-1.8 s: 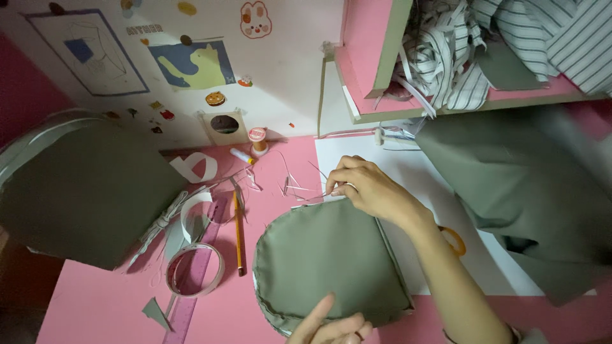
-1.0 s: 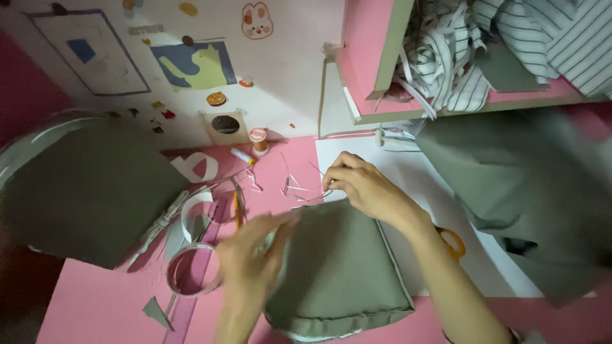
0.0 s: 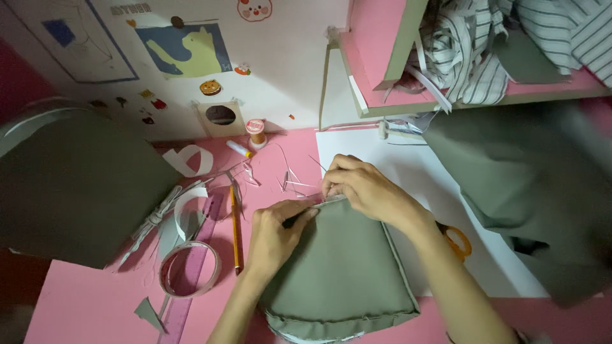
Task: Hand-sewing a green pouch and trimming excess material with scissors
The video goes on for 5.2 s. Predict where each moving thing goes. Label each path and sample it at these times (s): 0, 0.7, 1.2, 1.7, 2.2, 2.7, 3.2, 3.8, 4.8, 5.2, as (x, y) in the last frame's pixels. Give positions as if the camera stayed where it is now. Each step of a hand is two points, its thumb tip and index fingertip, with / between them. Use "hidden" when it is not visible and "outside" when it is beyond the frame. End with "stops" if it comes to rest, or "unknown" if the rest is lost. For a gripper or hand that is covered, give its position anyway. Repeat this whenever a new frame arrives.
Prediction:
green fabric zipper pouch: (338, 268) (339, 270) (340, 273) (337, 271) (337, 275) (337, 276) (337, 272) (337, 281) (339, 277) (337, 274)
left hand: (317, 211)/(319, 205) (311, 213)/(316, 206) (311, 212)/(318, 205) (314, 210)/(319, 205) (315, 212)/(318, 205) (317, 212)/(320, 208) (313, 208)/(315, 203) (311, 217)/(312, 214) (307, 230)/(310, 221) (312, 230)/(312, 220)
right hand: (329, 191)/(336, 198) (328, 192)/(328, 201) (330, 194)/(326, 210) (330, 183)/(324, 197) (333, 191)/(321, 208) (334, 188)/(317, 204) (321, 205)/(317, 205) (324, 207)/(317, 211) (322, 221)/(316, 220) (319, 223)/(315, 222)

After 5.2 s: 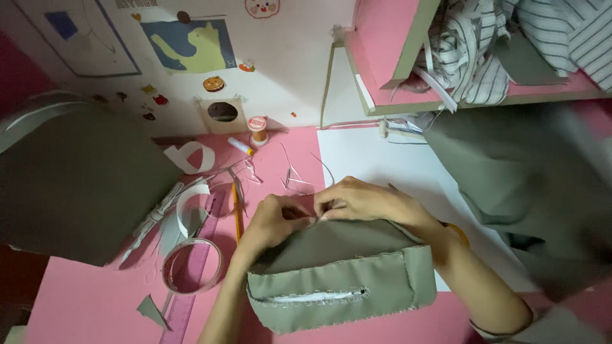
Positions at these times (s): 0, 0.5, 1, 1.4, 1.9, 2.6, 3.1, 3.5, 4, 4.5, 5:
green fabric zipper pouch: (339, 268) (327, 263) (233, 220) (266, 247) (339, 264) (341, 272) (343, 271) (346, 274) (345, 266) stops
left hand: (314, 225)/(314, 215) (292, 204)/(291, 206) (247, 197)/(254, 196) (247, 195)/(247, 186) (306, 207)/(306, 203) (318, 214)/(320, 206) (317, 212)/(320, 206) (319, 217)/(319, 214) (319, 214)/(320, 203) (320, 216)/(319, 211) (323, 214)/(324, 209)
right hand: (322, 218)/(318, 217) (458, 226)/(466, 232) outside (334, 225)/(325, 219) (344, 209)/(336, 193) (332, 201)/(320, 214) (340, 192)/(329, 211) (338, 198)/(341, 222) (402, 242)/(395, 261) outside outside

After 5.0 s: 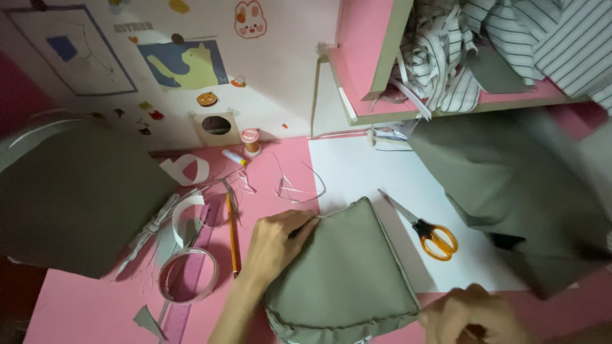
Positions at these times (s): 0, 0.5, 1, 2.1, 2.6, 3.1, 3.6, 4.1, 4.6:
sewing needle with thread: hidden hidden (326, 219) (321, 217) (324, 218) (322, 218) (320, 217) stops
left hand: (315, 221)/(316, 216) (314, 219)/(315, 218) (314, 220)/(317, 216) (315, 226)/(317, 221) (313, 222)/(313, 221) (310, 227)/(315, 229) (311, 226)/(316, 222) stops
right hand: outside (395, 242)/(389, 244) (334, 228)/(331, 228) (326, 219)/(326, 222) (330, 233)/(331, 242) (328, 229)/(327, 235) (327, 194)/(326, 198) (317, 210)/(319, 216) (316, 207)/(312, 206)

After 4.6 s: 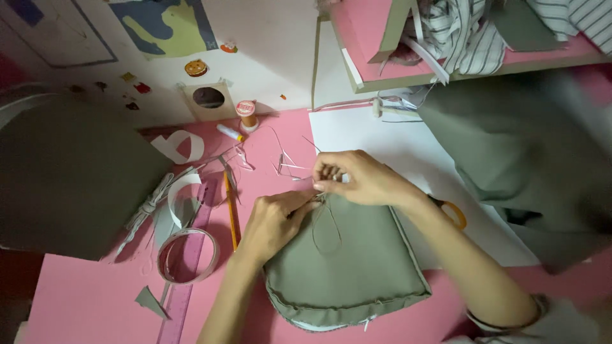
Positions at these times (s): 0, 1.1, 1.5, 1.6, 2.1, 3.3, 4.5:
sewing needle with thread: (319, 192) (368, 140) (427, 108) (403, 117) (323, 188) (320, 192) (316, 193)
right hand: (318, 184)/(314, 183) (372, 95)/(376, 98) (447, 70)/(457, 61) (406, 104)/(411, 103) (348, 171)/(325, 179) (341, 172)/(327, 186) (323, 176)/(321, 196)

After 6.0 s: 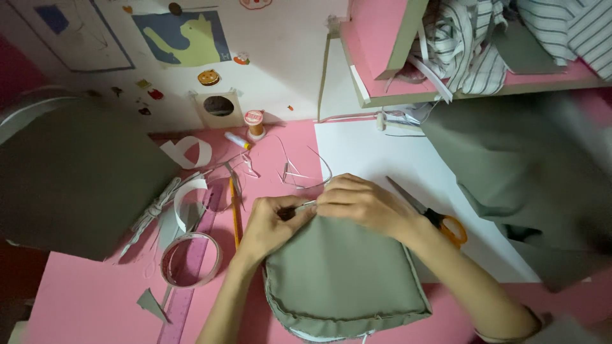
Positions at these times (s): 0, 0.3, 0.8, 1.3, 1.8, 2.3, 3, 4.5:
sewing needle with thread: hidden hidden hidden (362, 215) (325, 210) (325, 208) (323, 207) (329, 211)
left hand: (312, 213)/(313, 209) (309, 210)/(311, 206) (311, 210)/(311, 210) (313, 213)/(311, 193) (313, 211)/(314, 210) (312, 211)/(312, 210) (314, 213)/(312, 217) (319, 211)/(318, 222)
right hand: (320, 206)/(320, 216) (319, 225)/(320, 242) outside (368, 214)/(361, 201) (334, 221)/(333, 218) (332, 219)/(333, 220) (330, 213)/(331, 216) (334, 225)/(330, 226)

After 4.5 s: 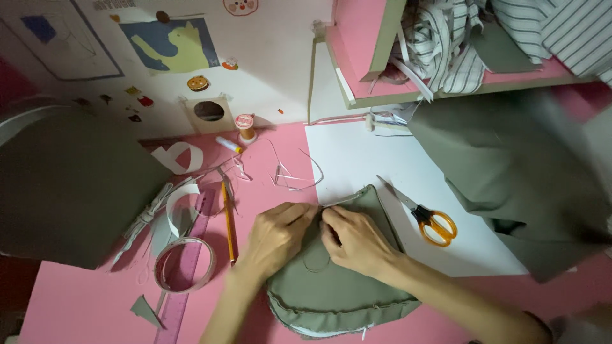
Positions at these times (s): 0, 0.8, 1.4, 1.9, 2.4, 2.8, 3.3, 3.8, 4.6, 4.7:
sewing needle with thread: (321, 212) (317, 223) (320, 226) (320, 228) (320, 225) (314, 218) stops
left hand: (310, 212)/(310, 222) (302, 231)/(310, 217) (300, 239)/(313, 224) (303, 243)/(314, 226) (300, 249)/(313, 230) (289, 230)/(308, 216) (298, 225)/(308, 206) (299, 245)/(310, 219) (299, 228)/(310, 216) (305, 224)/(312, 216)
right hand: (327, 225)/(323, 226) (321, 227)/(326, 228) (325, 219)/(340, 229) (330, 223)/(341, 230) (333, 227)/(337, 234) (316, 229)/(316, 216) (317, 222)/(316, 216) (323, 226)/(327, 233) (323, 221)/(318, 218) (323, 219)/(320, 218)

